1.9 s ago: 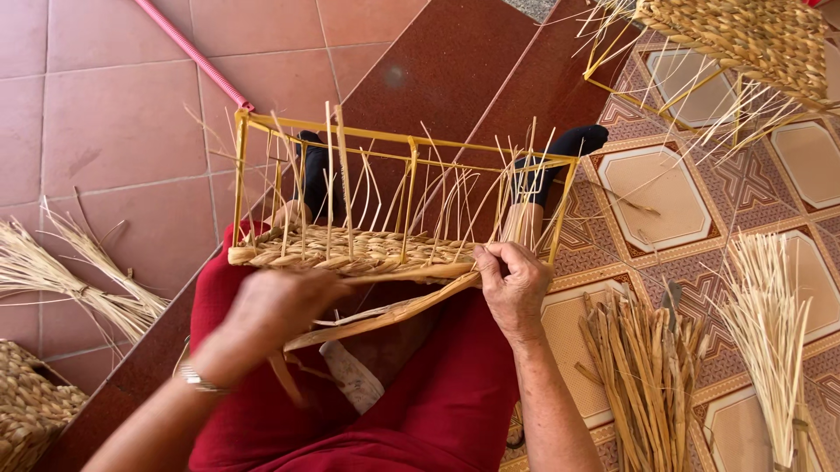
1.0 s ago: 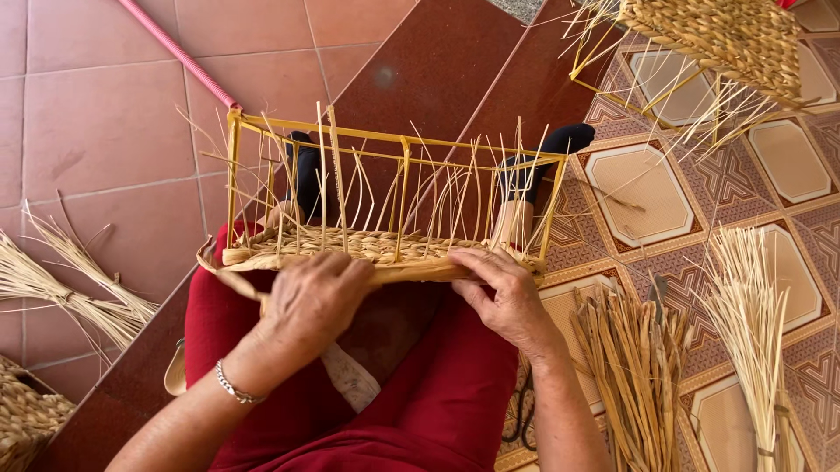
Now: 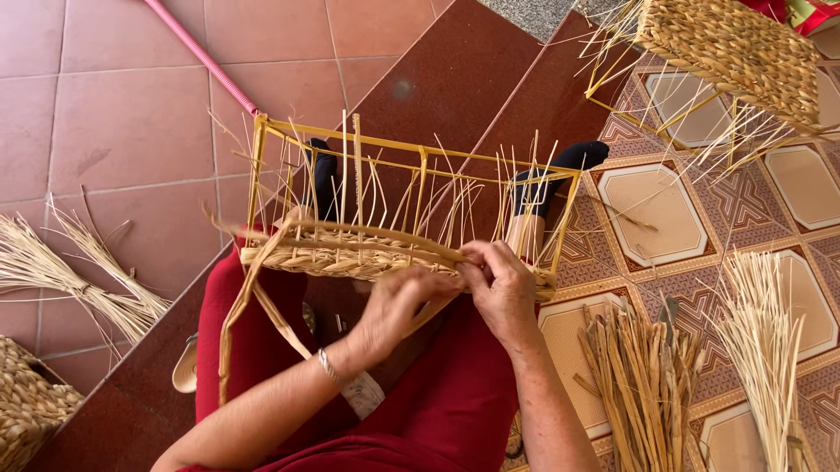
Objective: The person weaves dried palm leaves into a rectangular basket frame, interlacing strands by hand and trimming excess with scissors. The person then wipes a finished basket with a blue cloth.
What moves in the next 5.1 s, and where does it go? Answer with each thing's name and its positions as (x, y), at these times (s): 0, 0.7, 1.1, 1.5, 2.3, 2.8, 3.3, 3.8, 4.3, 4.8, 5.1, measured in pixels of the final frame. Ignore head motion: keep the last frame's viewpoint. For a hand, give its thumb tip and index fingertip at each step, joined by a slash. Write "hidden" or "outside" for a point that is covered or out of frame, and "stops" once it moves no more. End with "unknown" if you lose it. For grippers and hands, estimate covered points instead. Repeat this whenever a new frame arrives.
left hand: (439, 283)/(451, 278) (377, 297)/(393, 279) (400, 321)/(406, 291) (426, 272)/(422, 250) (372, 276)/(389, 249) (361, 297)/(363, 285) (373, 331)/(366, 299) (388, 308)/(405, 281) (407, 238)/(407, 201) (389, 246)/(384, 239) (390, 264)/(389, 255)
right hand: (462, 262)/(464, 255) (462, 256)/(464, 263) (455, 255)/(450, 249) (452, 270)/(449, 260) (439, 269)/(440, 264) (439, 255)/(451, 267) (434, 247)/(429, 245) (431, 252)/(437, 244) (424, 262)/(422, 255) (416, 241)/(428, 234) (412, 238)/(426, 229)

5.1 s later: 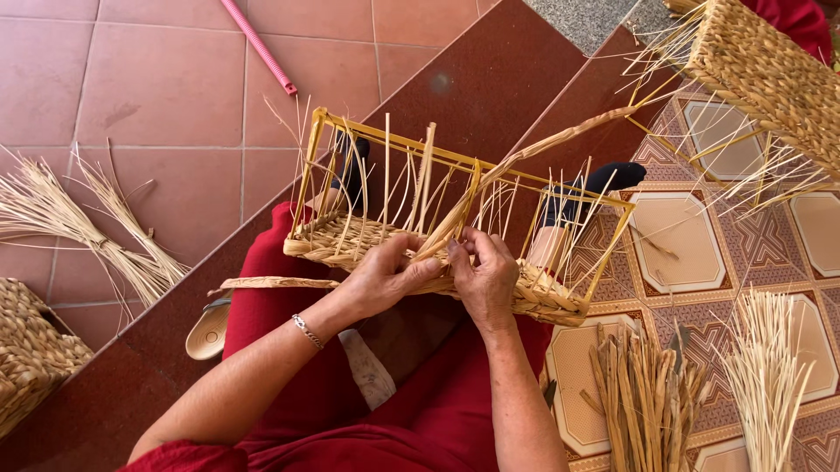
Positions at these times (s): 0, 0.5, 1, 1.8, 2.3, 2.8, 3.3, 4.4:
partly woven basket with yellow wire frame: (450, 228) (425, 220) (423, 225) (431, 222) (435, 222) (448, 236) (450, 253) (451, 253)
left hand: (430, 261)/(428, 252) (367, 266)/(371, 256) (323, 256)/(327, 253) (277, 189)/(286, 194) (289, 200)/(302, 209) (184, 152)/(145, 137) (420, 128)/(405, 146) (389, 116)/(370, 135)
right hand: (451, 238)/(464, 232) (472, 252)/(476, 248) (588, 281)/(580, 275) (604, 220)/(592, 217) (606, 194)/(608, 190) (612, 207)/(616, 191) (505, 189)/(504, 180) (470, 182)/(472, 182)

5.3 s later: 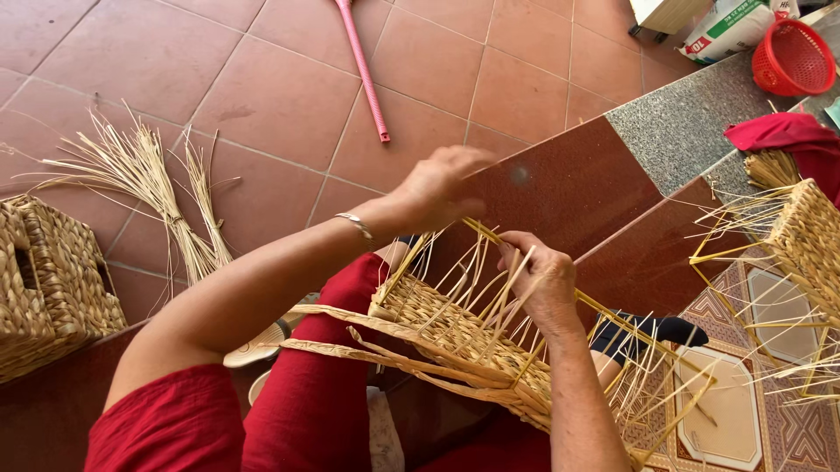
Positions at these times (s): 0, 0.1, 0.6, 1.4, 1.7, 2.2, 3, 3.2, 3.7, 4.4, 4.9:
partly woven basket with yellow wire frame: (512, 334) (513, 334) (509, 334) (513, 341) (508, 335) (507, 332) (501, 323) (502, 321) (501, 319) (514, 325) (513, 325)
left hand: (472, 202)/(478, 176) (435, 153)/(436, 129) (430, 218)/(429, 209) (444, 215)/(445, 230) (443, 215)/(445, 229) (445, 218)/(442, 224) (437, 235)/(434, 241) (424, 247)/(429, 259) (409, 282)/(407, 274) (391, 293)/(373, 293) (387, 282)/(381, 271)
right hand: (502, 246)/(502, 242) (502, 247)/(501, 244) (499, 247)/(501, 242) (469, 233)/(479, 226) (452, 225)/(457, 221) (509, 206)/(511, 177) (452, 211)/(452, 209) (452, 211)/(453, 207) (452, 207)/(455, 209) (445, 199)/(453, 210) (684, 313)/(684, 310)

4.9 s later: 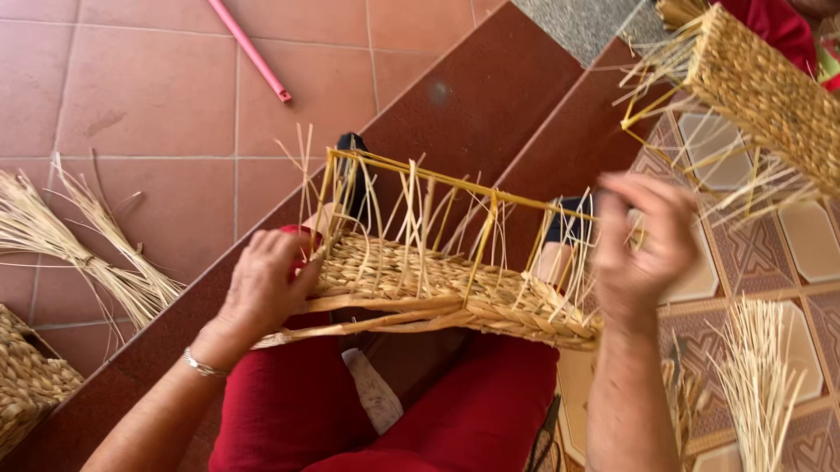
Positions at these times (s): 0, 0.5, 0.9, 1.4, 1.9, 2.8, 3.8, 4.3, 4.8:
partly woven basket with yellow wire frame: (457, 260) (457, 263) (451, 253) (468, 261) (477, 268) (480, 254) (460, 253) (465, 256) (466, 257)
left hand: (315, 259)/(306, 250) (310, 247)/(310, 248) (411, 264)/(416, 252) (495, 192)/(484, 196) (497, 206)/(487, 204) (495, 250)/(518, 223) (414, 287)/(398, 292) (392, 284)/(417, 296) (369, 301)/(369, 283)
right hand: (603, 194)/(603, 191) (597, 330)/(603, 322) (592, 316)/(596, 317) (582, 320)/(592, 321) (520, 280)/(526, 264) (501, 298)/(507, 291) (446, 297)/(442, 287) (441, 288)/(440, 287) (429, 303)/(427, 286)

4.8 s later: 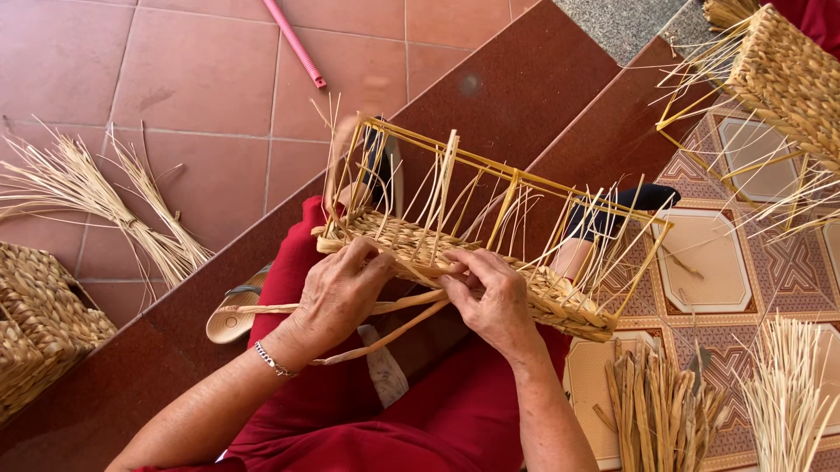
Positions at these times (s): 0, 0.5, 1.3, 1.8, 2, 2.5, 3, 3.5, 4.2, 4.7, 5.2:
partly woven basket with yellow wire frame: (486, 239) (486, 236) (470, 224) (467, 226) (482, 230) (487, 232) (472, 230) (476, 229) (467, 231) (473, 236) (477, 238)
long dried palm leaf strand: hidden hidden hidden (635, 412) (584, 368) (278, 257) (307, 253) (326, 254) (300, 258) (325, 256) (351, 279)
left hand: (388, 274)/(390, 256) (375, 272)/(360, 267) (388, 298)/(387, 272) (391, 303)/(391, 279) (435, 328)/(441, 305) (138, 164)/(178, 153) (407, 270)/(409, 263) (440, 291)/(430, 273) (346, 271)/(361, 252) (421, 259)/(427, 242) (389, 287)/(421, 278)
right hand: (447, 283)/(445, 265) (461, 266)/(463, 271) (610, 363)/(612, 365) (618, 400)/(623, 406) (583, 387)/(589, 390) (464, 281)/(468, 267) (457, 280)/(460, 275) (456, 266)/(462, 259) (439, 284)/(432, 264) (441, 269)/(439, 264) (434, 260)/(441, 259)

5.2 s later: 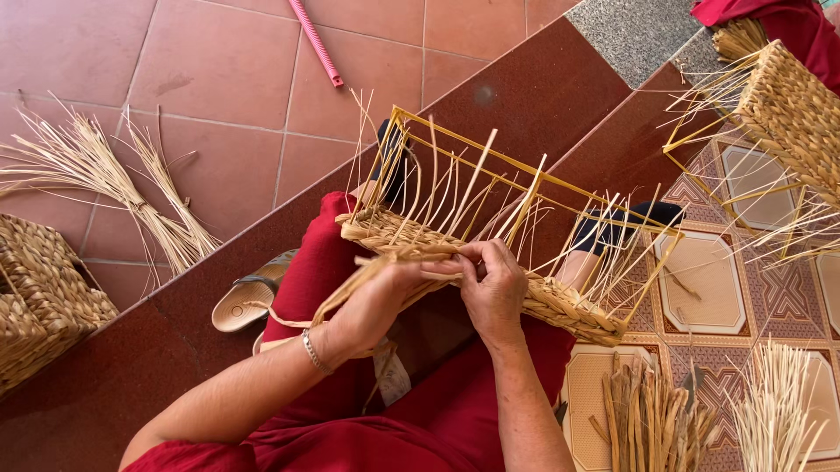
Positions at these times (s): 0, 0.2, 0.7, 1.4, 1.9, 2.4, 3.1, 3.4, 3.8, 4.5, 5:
long dried palm leaf strand: (374, 265) (364, 242) (386, 276) (374, 257) (385, 207) (363, 215) (370, 259) (359, 267) (355, 261) (342, 219) (398, 142)
left hand: (415, 275)/(447, 268) (409, 281)/(426, 244) (389, 248)/(375, 243) (354, 265)/(361, 251) (428, 247)/(431, 238) (409, 261)/(424, 271) (358, 260)/(366, 250) (312, 253)/(301, 244) (294, 263)/(310, 219) (376, 259)/(383, 235) (419, 230)/(414, 228)
right hand: (454, 253)/(462, 252) (452, 262)/(456, 258) (457, 244)/(463, 254) (449, 252)/(448, 240) (452, 251)/(449, 248) (443, 249)/(447, 236) (440, 239)/(450, 251) (442, 235)/(452, 245) (442, 232)/(460, 224) (431, 246)/(432, 240) (440, 240)/(438, 234)

